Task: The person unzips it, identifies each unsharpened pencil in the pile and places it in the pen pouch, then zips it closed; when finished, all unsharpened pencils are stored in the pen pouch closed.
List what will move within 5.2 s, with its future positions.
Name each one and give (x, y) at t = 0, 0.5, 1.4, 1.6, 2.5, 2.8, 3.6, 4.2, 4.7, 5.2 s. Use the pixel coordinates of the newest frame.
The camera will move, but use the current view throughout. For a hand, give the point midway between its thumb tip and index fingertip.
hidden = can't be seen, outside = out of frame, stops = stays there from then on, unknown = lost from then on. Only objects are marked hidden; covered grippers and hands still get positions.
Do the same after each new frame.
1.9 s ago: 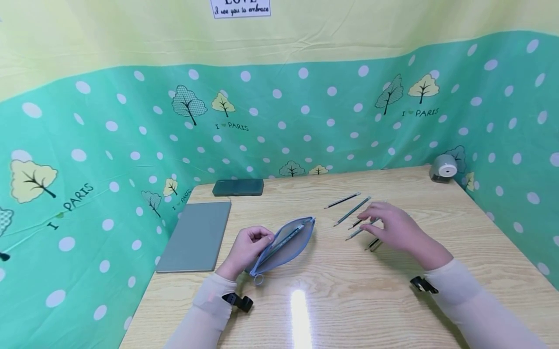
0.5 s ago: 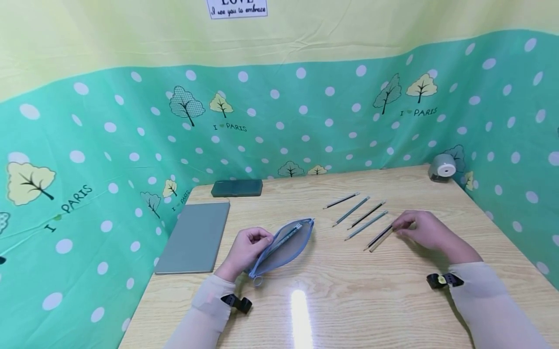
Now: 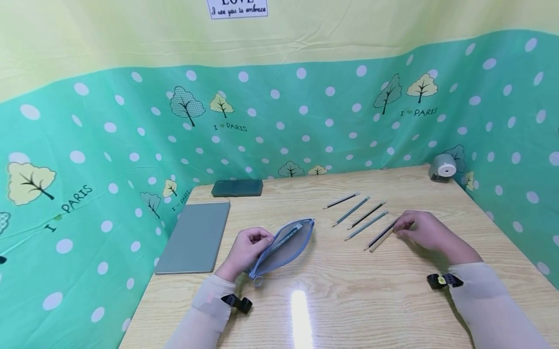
light wooden unsharpened pencil: (384, 238) (384, 239) (389, 243) (389, 243) (386, 238) (385, 233) (368, 224) (344, 222) (324, 229) (304, 237)
right hand: (395, 233) (394, 233) (396, 239) (396, 240) (397, 237) (396, 232) (382, 223) (357, 219) (335, 223) (315, 230)

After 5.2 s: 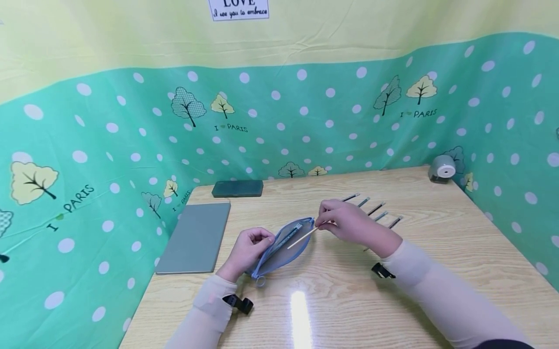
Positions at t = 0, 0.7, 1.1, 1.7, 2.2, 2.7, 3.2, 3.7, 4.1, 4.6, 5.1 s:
light wooden unsharpened pencil: (305, 237) (287, 251) (282, 254) (278, 256) (278, 256) (279, 249) (284, 243) (285, 243) (286, 245) (287, 249) hidden
right hand: (316, 230) (296, 240) (292, 243) (284, 249) (285, 249) (289, 244) (298, 241) (307, 229) (315, 222) (310, 231) (313, 229)

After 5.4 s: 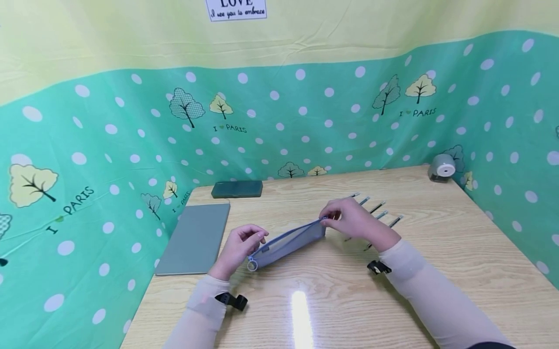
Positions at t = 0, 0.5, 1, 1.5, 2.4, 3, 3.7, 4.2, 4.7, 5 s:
blue mesh zipper pen pouch: (287, 244) (296, 232) (293, 231) (285, 229) (281, 233) (280, 235) (282, 240) (283, 240) (286, 236) (285, 234)
left hand: (262, 236) (256, 241) (253, 237) (246, 229) (250, 232) (258, 234) (267, 238) (267, 239) (268, 240) (262, 238)
right hand: (318, 223) (326, 213) (324, 214) (320, 217) (304, 225) (284, 238) (278, 243) (281, 238) (282, 228) (288, 224)

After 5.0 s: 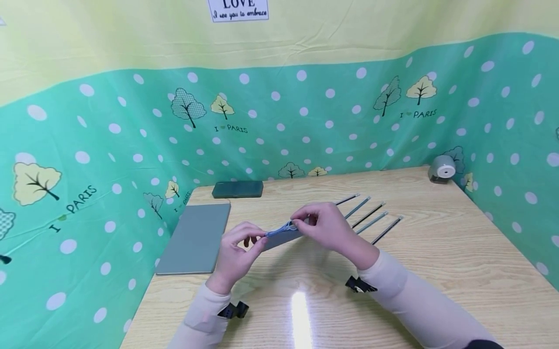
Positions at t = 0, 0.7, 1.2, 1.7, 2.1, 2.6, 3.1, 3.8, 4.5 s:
left hand: (263, 238) (247, 238) (243, 238) (243, 238) (240, 237) (240, 238) (243, 241) (246, 244) (245, 252)
right hand: (289, 224) (312, 220) (323, 216) (327, 211) (333, 211) (330, 214) (329, 224) (327, 230) (325, 245)

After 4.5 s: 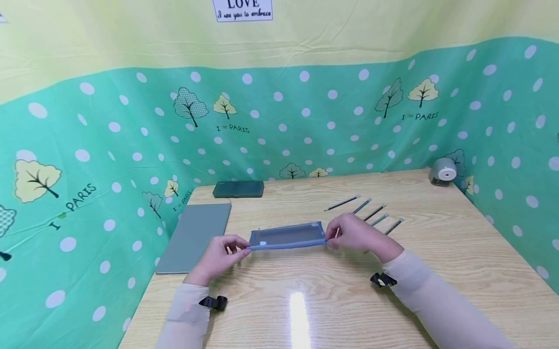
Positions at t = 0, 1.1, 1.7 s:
right hand: (326, 246) (328, 258) (328, 259)

